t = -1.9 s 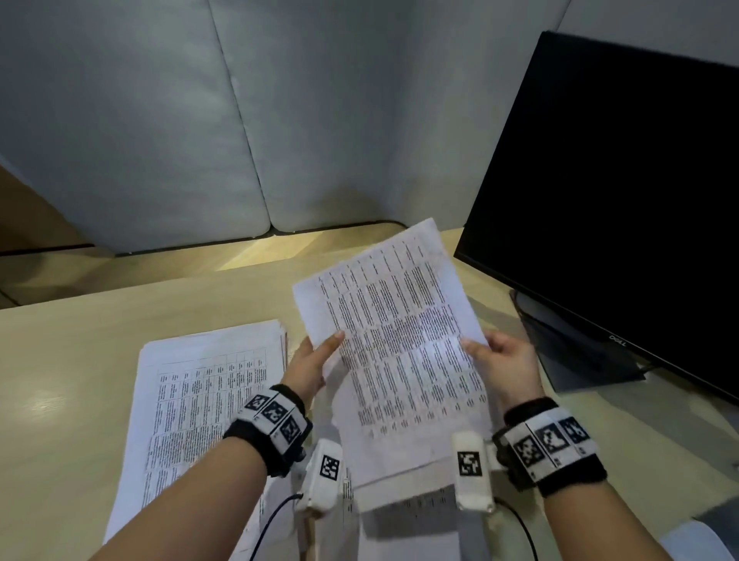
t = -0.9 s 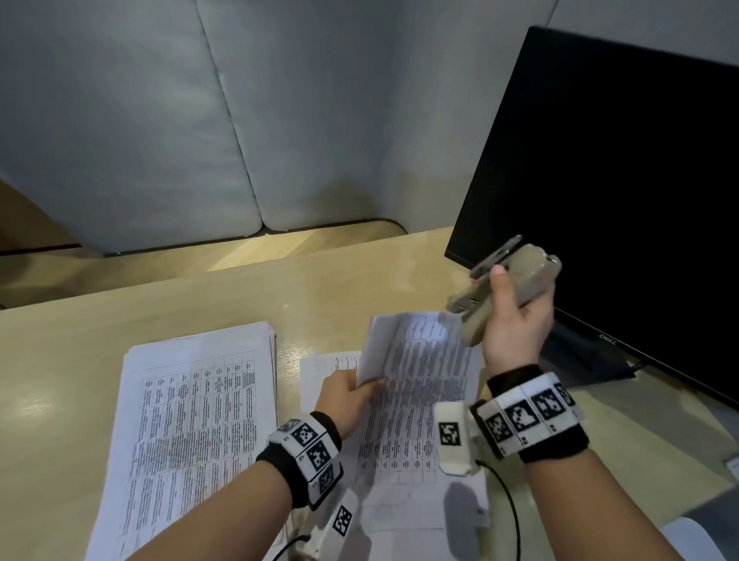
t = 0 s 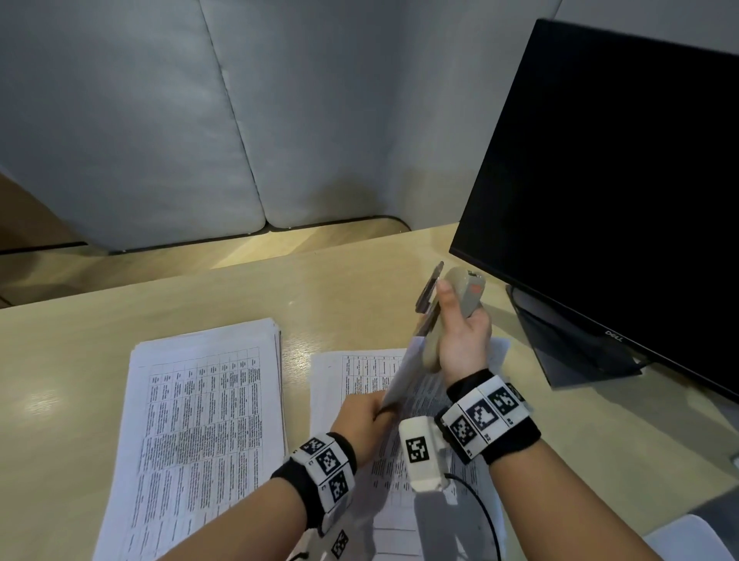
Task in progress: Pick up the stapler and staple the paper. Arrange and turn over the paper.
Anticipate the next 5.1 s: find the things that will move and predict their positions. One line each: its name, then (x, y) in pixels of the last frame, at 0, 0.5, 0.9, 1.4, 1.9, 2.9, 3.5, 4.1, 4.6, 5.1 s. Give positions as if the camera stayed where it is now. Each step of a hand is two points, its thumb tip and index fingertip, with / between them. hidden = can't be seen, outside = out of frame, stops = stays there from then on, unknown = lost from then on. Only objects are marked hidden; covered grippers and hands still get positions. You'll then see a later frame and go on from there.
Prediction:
beige stapler: (448, 312) (505, 390) (507, 398) (507, 398) (507, 398) (507, 398) (499, 394) (462, 390) (503, 378) (505, 383)
set of printed sheets: (430, 428) (405, 413) (339, 388) (203, 437) (197, 425) stops
set of printed sheets: (349, 379) (349, 379) (349, 379) (349, 379) (357, 444) (403, 435) (404, 449) (392, 430) (408, 387) (410, 376)
left hand: (393, 404)/(401, 417) (360, 382)/(354, 386) (295, 368)/(293, 369) (153, 408)/(131, 414) (321, 391)/(303, 352) (374, 367)/(356, 324) (368, 361)/(371, 366) (342, 343)/(346, 351) (317, 350)/(318, 349) (336, 346)/(337, 345)
right hand: (438, 277)/(433, 297) (499, 373)/(516, 388) (396, 346)/(410, 330) (274, 415)/(284, 371) (409, 385)/(449, 370) (412, 362)/(408, 353) (498, 398)/(510, 404) (456, 389)/(448, 377) (496, 363)/(494, 366) (503, 364)/(499, 373)

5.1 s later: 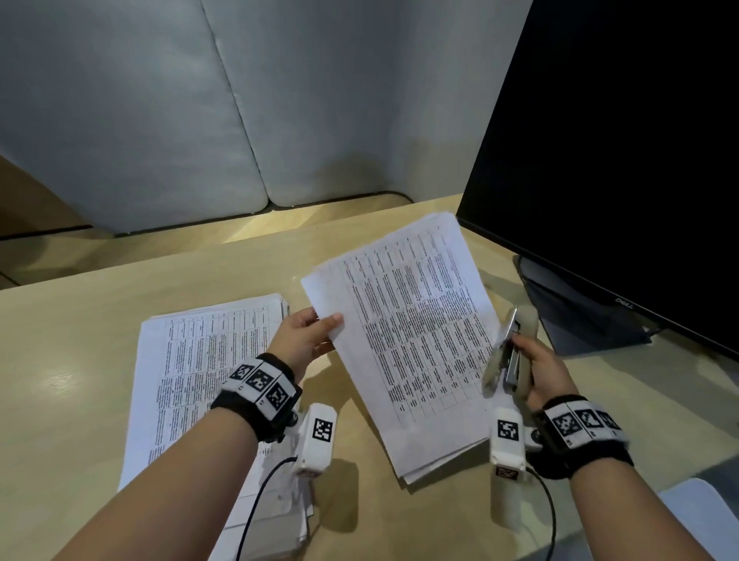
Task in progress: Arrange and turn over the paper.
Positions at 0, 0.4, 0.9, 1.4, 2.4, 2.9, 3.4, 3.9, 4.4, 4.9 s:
beige stapler: (512, 352) (497, 332) (465, 310) (416, 305) (504, 323) (512, 308) (522, 313) (396, 319) (498, 309) (503, 322)
set of printed sheets: (413, 341) (408, 308) (401, 344) (400, 355) (408, 355) (419, 323) (432, 301) (426, 373) (422, 368) (420, 376)
left hand: (340, 317)/(341, 316) (390, 396)/(385, 368) (358, 362)/(345, 363) (338, 293)/(315, 263) (339, 282)/(341, 266) (367, 346)/(365, 339) (351, 336)/(344, 333) (371, 327)/(360, 326) (342, 325)/(344, 323) (360, 319)/(346, 290)
right hand: (510, 333)/(505, 342) (495, 315)/(492, 321) (453, 321)/(447, 296) (406, 314)/(421, 311) (499, 311)/(491, 310) (508, 291)/(504, 298) (512, 290)/(510, 299) (399, 333)/(407, 320) (489, 293)/(486, 291) (494, 308)/(489, 316)

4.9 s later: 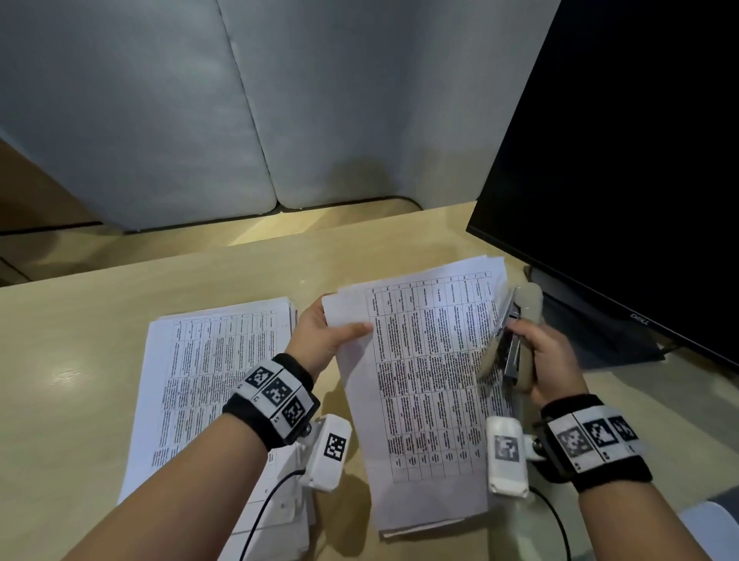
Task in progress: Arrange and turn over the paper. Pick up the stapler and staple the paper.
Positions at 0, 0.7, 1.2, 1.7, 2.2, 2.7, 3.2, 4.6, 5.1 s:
beige stapler: (516, 335) (448, 329) (428, 338) (424, 346) (422, 355) (433, 350) (538, 418) hidden hidden
set of printed sheets: (430, 387) (422, 387) (424, 389) (424, 405) (435, 417) (449, 372) (433, 398) (425, 402) (422, 413)
left hand: (370, 327)/(356, 297) (402, 333)/(394, 337) (403, 334)/(398, 342) (405, 337)/(396, 357) (403, 347)/(394, 361) (402, 349)/(403, 354) (376, 360)/(372, 368) (367, 334)/(376, 321) (378, 345)/(401, 293)
right hand: (506, 320)/(501, 328) (443, 344)/(454, 319) (410, 346)/(429, 332) (398, 350)/(417, 339) (398, 353)/(419, 342) (405, 352)/(427, 343) (528, 374)/(531, 384) (535, 391)/(556, 358) (454, 338)/(463, 342)

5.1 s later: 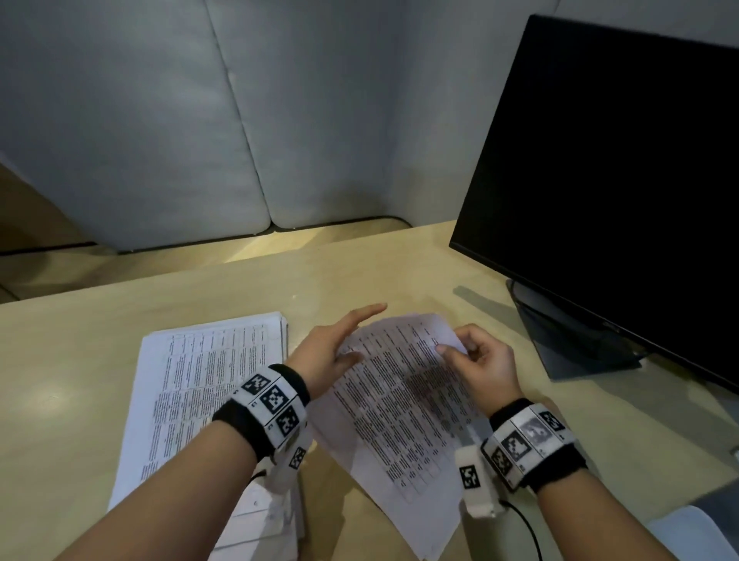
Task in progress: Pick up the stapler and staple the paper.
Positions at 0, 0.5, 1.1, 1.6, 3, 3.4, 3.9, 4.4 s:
set of printed sheets: (406, 419) (409, 426) (406, 434) (418, 370) (414, 368) (410, 403) (420, 415) (418, 425)
left hand: (364, 354)/(385, 303) (371, 367)/(388, 312) (384, 371)/(398, 347) (355, 327)/(278, 280) (359, 324)/(364, 322) (395, 362)/(387, 385) (398, 374)/(397, 387) (399, 362)/(385, 308)
right hand: (436, 346)/(444, 349) (444, 354)/(446, 347) (425, 357)/(425, 358) (464, 335)/(467, 320) (454, 334)/(476, 315) (401, 311)/(401, 293) (411, 326)/(427, 318) (421, 330)/(427, 328)

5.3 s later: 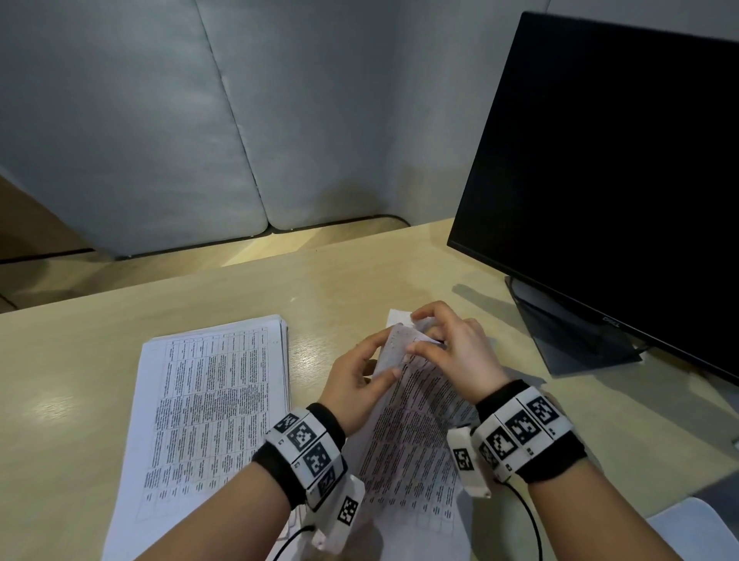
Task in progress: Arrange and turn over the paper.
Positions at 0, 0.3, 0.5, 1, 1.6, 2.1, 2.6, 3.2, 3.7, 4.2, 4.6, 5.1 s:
beige stapler: hidden (566, 430) (566, 430) (566, 430) (566, 430) (566, 430) (566, 430) (566, 430) (550, 371) (536, 319) (441, 294) (448, 295)
set of printed sheets: (416, 440) (418, 442) (414, 442) (415, 435) (414, 439) (414, 439) (411, 415) (399, 427) (409, 419) (417, 409) (437, 419) (436, 420)
left hand: (404, 367)/(400, 327) (405, 369)/(395, 316) (400, 360)/(398, 323) (388, 345)/(398, 337) (403, 368)/(405, 353) (401, 353)/(385, 330) (356, 337)/(369, 347) (352, 356)/(332, 350) (368, 359)/(365, 367) (382, 354)/(382, 368) (398, 374)/(410, 379) (403, 369)/(411, 380)
right hand: (403, 344)/(407, 318) (400, 347)/(402, 332) (405, 343)/(406, 342) (409, 351)/(411, 349) (408, 346)/(406, 331) (407, 341)/(408, 338) (453, 347)/(462, 350) (425, 366)/(426, 356) (475, 359)/(484, 346) (519, 306)/(541, 306) (421, 268)/(435, 262) (438, 271)/(443, 271)

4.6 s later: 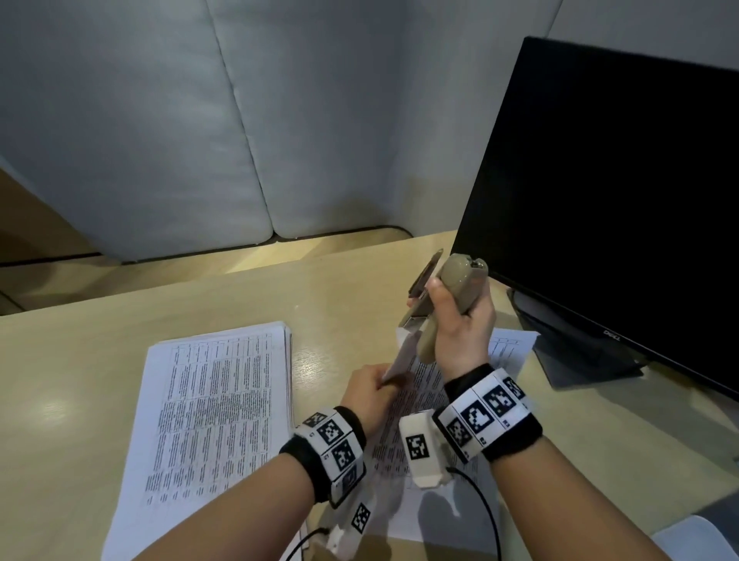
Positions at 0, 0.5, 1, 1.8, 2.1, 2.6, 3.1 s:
beige stapler: (446, 303) (453, 305) (444, 307) (489, 391) (493, 395) (500, 401) (500, 401)
set of printed sheets: (439, 428) (439, 429) (439, 434) (404, 428) (409, 420) (262, 399) (226, 438)
left hand: (401, 383)/(413, 388) (406, 377)/(414, 388) (409, 383)/(404, 400) (361, 375)/(365, 380) (361, 369)/(360, 372) (220, 351)/(211, 351) (187, 407)/(148, 395)
right hand: (427, 278)/(439, 272) (442, 281)/(447, 281) (435, 275)/(429, 287) (483, 377)/(497, 383) (470, 349)/(487, 349) (308, 380)/(306, 359) (261, 418)/(294, 374)

